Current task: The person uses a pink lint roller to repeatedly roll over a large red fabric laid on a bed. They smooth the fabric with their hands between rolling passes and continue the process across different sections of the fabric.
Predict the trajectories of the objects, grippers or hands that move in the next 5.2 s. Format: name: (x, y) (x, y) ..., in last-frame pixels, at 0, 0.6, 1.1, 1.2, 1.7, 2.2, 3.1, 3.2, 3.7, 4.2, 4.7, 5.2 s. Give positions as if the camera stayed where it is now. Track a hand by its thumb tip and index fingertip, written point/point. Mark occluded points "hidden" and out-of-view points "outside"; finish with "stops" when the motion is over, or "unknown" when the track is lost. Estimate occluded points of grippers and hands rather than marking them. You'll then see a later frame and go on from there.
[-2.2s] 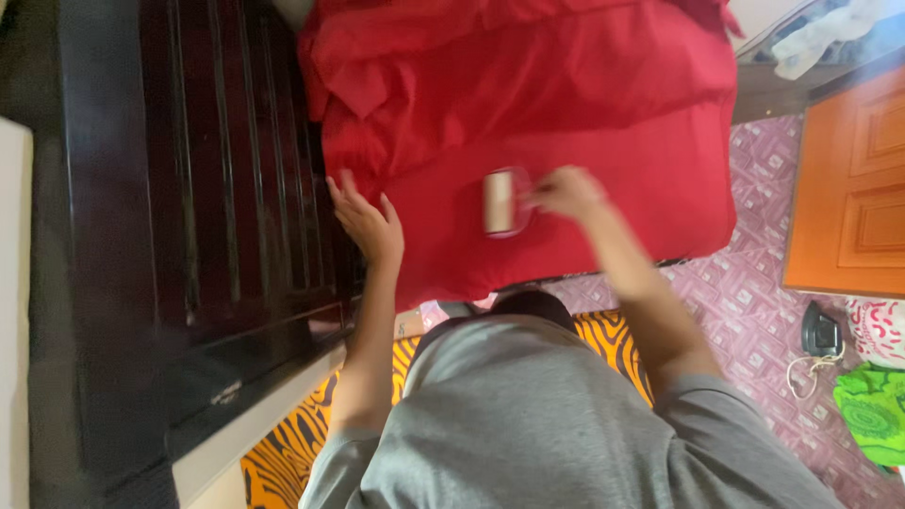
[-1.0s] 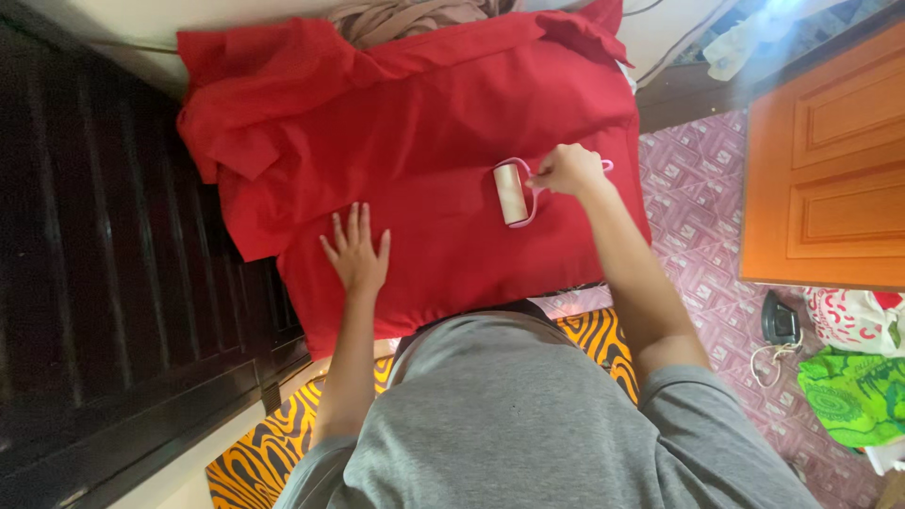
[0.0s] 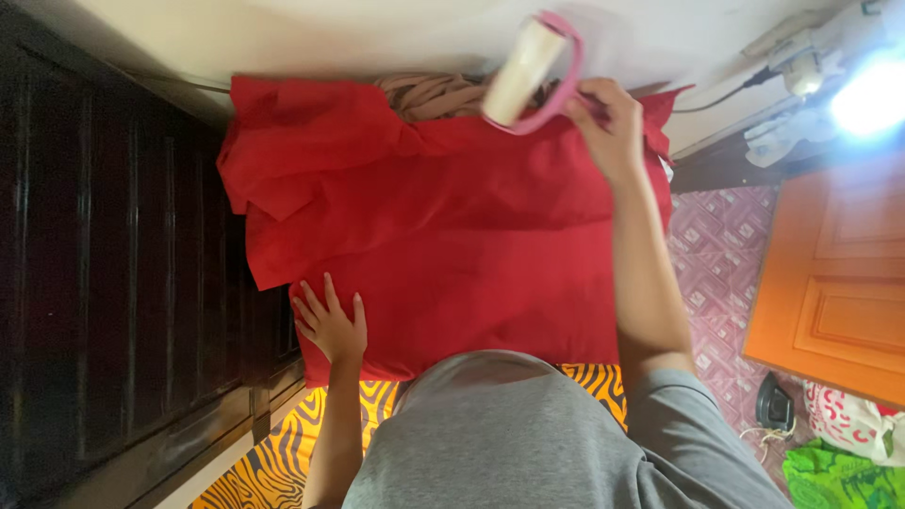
pink lint roller: (537, 76) (445, 114) stops
large red fabric garment: (452, 226) (452, 226) (448, 229) (451, 229) (445, 233) (441, 209) (446, 201) (448, 200) (443, 204) (443, 203) (436, 191) (434, 194)
left hand: (357, 296)/(325, 274) (358, 300)/(331, 277) (347, 369)/(323, 362) (357, 384)/(340, 379) (295, 391)/(294, 376) (240, 295)/(237, 265) (312, 211)/(286, 183) (286, 167)/(242, 126) (287, 238)/(251, 236) (253, 236)/(244, 240) (239, 209)/(191, 183) (291, 292)/(275, 293)
right hand: (566, 104)/(576, 93) (480, 235)/(489, 201) (626, 288)/(648, 285) (644, 297)/(645, 309) (678, 301)/(677, 295) (714, 229)/(716, 205) (673, 210)/(678, 206) (673, 204)/(669, 200) (657, 220)/(653, 219) (678, 212)/(672, 211) (671, 171)/(667, 173) (653, 222)/(650, 222)

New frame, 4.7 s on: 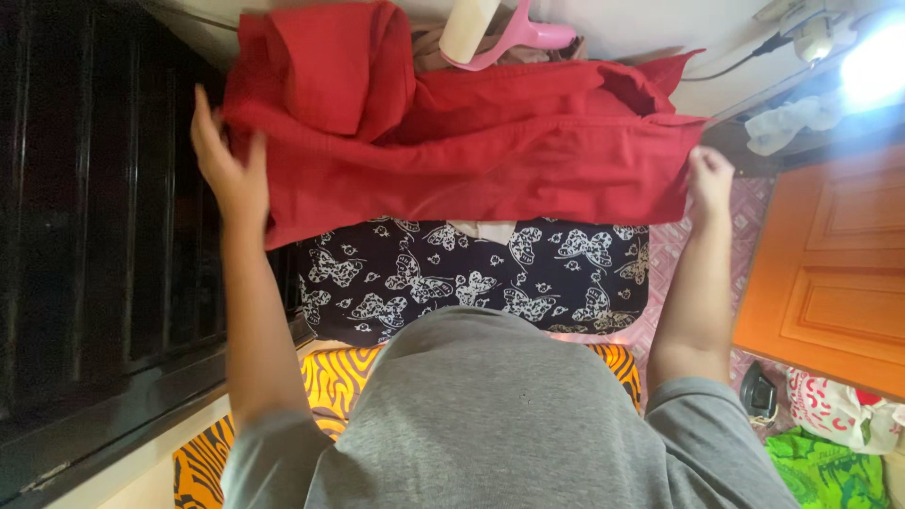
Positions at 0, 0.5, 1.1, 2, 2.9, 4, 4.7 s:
large red fabric garment: (460, 139) (456, 145) (458, 166) (469, 178) (442, 228) (435, 238) (435, 240)
left hand: (255, 134)/(207, 97) (299, 233)/(282, 232) (265, 273)/(269, 274) (249, 273)/(239, 282) (304, 313)/(288, 306) (440, 312)/(449, 286) (430, 325)/(404, 299)
right hand: (694, 146)/(689, 149) (669, 197)/(665, 197) (684, 227)/(684, 225) (694, 250)/(739, 226) (640, 273)/(664, 247) (628, 248)/(632, 239) (631, 248)/(637, 239)

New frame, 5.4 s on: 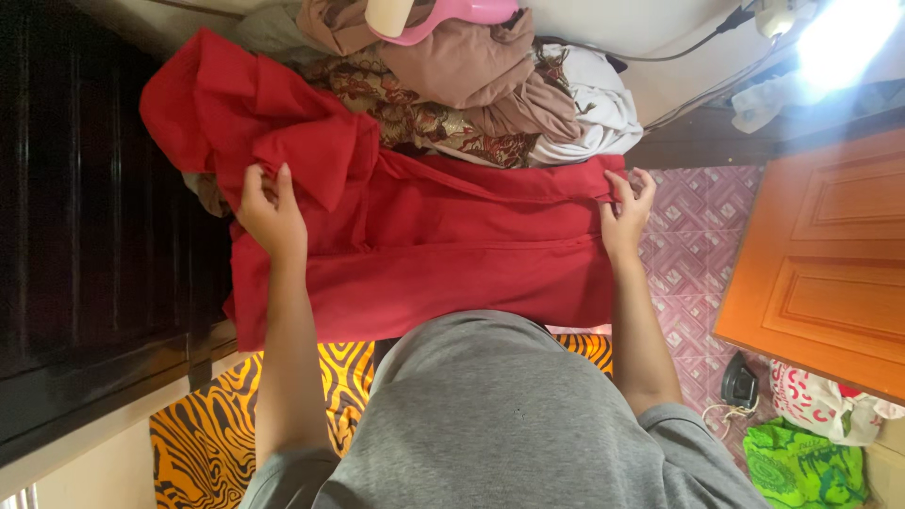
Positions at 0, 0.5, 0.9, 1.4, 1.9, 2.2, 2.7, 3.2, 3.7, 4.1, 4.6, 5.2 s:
large red fabric garment: (407, 238) (405, 215) (400, 202) (411, 199) (418, 217) (412, 204) (403, 206) (415, 206) (418, 200) (418, 195) (424, 191) (420, 183)
left hand: (289, 169)/(278, 174) (285, 167)/(247, 161) (148, 117)/(159, 128) (171, 67)/(165, 64) (246, 257)/(242, 256) (270, 276)/(250, 285) (253, 294)/(233, 309) (267, 319)/(253, 311) (307, 330)/(281, 289) (302, 313)/(285, 291) (274, 308)/(274, 311) (369, 287)/(360, 251)
right hand: (602, 199)/(610, 175) (633, 153)/(634, 148) (653, 116)/(658, 118) (648, 110)/(655, 110) (657, 230)/(632, 243) (630, 256)/(619, 262) (615, 261)/(622, 273) (462, 285)/(481, 241) (410, 176)/(412, 181) (350, 202)/(324, 125) (310, 116)/(308, 74) (379, 294)/(371, 256)

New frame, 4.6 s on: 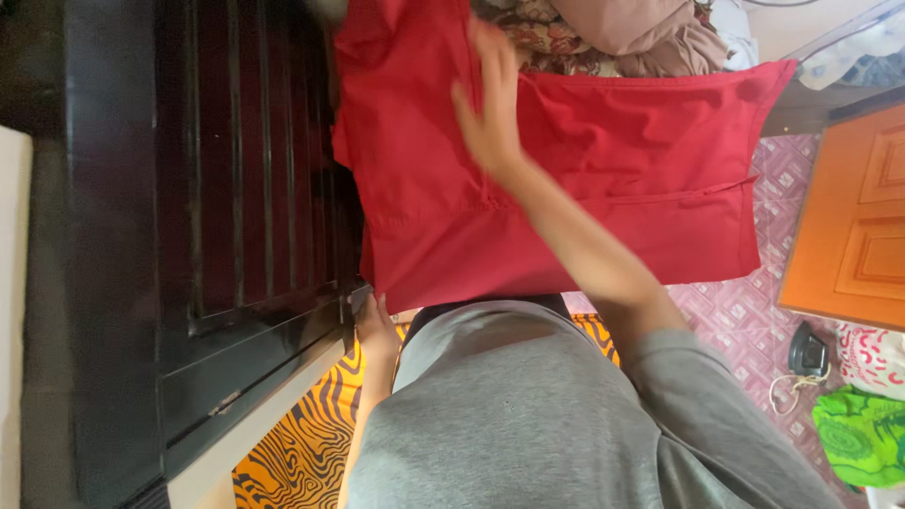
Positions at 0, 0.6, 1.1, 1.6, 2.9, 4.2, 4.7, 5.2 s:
large red fabric garment: (544, 170) (540, 164) (544, 161) (538, 164) (552, 163) (579, 168) (579, 168) (567, 155)
left hand: (384, 296)/(381, 299) (483, 270)/(477, 234) (408, 266)/(387, 247) (369, 195)/(359, 194) (372, 280)/(368, 288) (426, 253)/(405, 236) (449, 245)/(427, 218) (403, 272)/(391, 272)
right hand: (461, 93)/(474, 47) (498, 276)/(492, 238) (723, 224)/(746, 200) (730, 192)/(742, 178) (760, 216)/(751, 234) (670, 214)/(718, 200) (605, 54)/(649, 15) (600, 60)/(609, 66)

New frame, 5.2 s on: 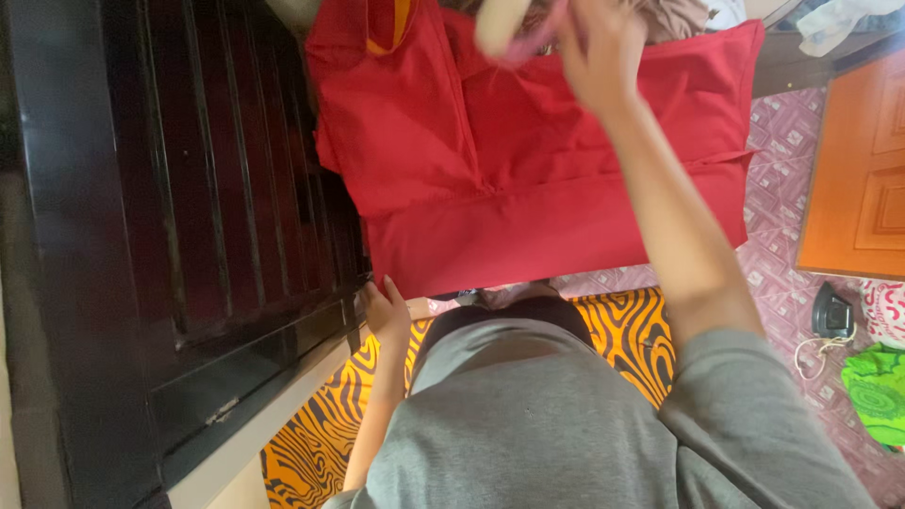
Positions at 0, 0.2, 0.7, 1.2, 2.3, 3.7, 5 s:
pink lint roller: (520, 25) (524, 160) (529, 226) (386, 251) (467, 279) (666, 202) (682, 216)
left hand: (386, 278)/(375, 279) (383, 281)/(384, 289) (395, 295)/(364, 276) (374, 265)/(359, 235) (402, 256)/(385, 230) (471, 231)/(474, 206) (543, 228)/(546, 200)
right hand: (559, 53)/(570, 59) (551, 154)/(560, 161) (539, 226)/(555, 226) (393, 250)/(411, 248) (483, 281)/(494, 272) (686, 202)/(693, 206) (699, 217)/(704, 218)

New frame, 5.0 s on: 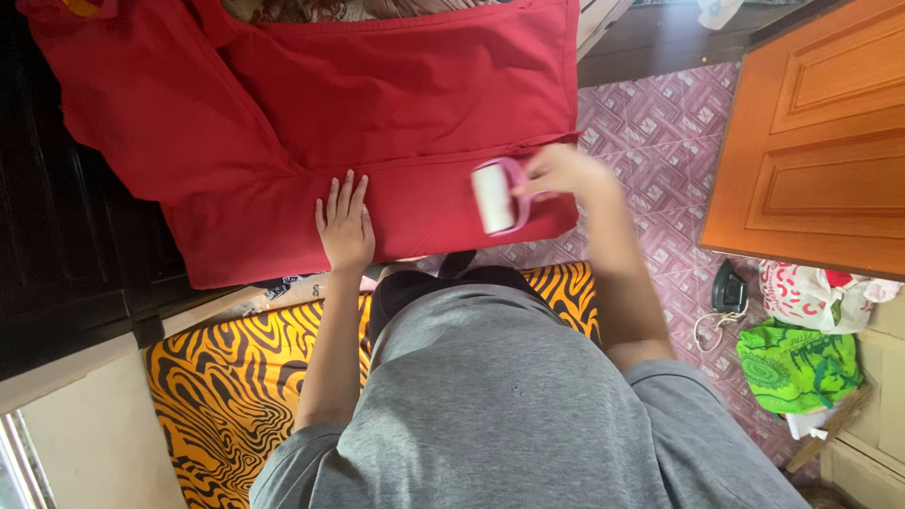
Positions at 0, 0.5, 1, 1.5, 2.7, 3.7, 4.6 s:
pink lint roller: (503, 195) (492, 210) (547, 220) (524, 166) (567, 203) (563, 162) (484, 236)
left hand: (363, 209)/(364, 178) (366, 207)/(364, 176) (369, 207)/(367, 175) (369, 208)/(365, 178) (369, 210)/(364, 179) (363, 211)/(359, 179) (349, 233)/(341, 202)
right hand: (516, 196)/(528, 197) (504, 213)/(511, 204) (553, 239)/(566, 244) (529, 195)/(542, 194) (568, 219)/(576, 219) (554, 191)/(569, 182) (495, 250)/(508, 235)

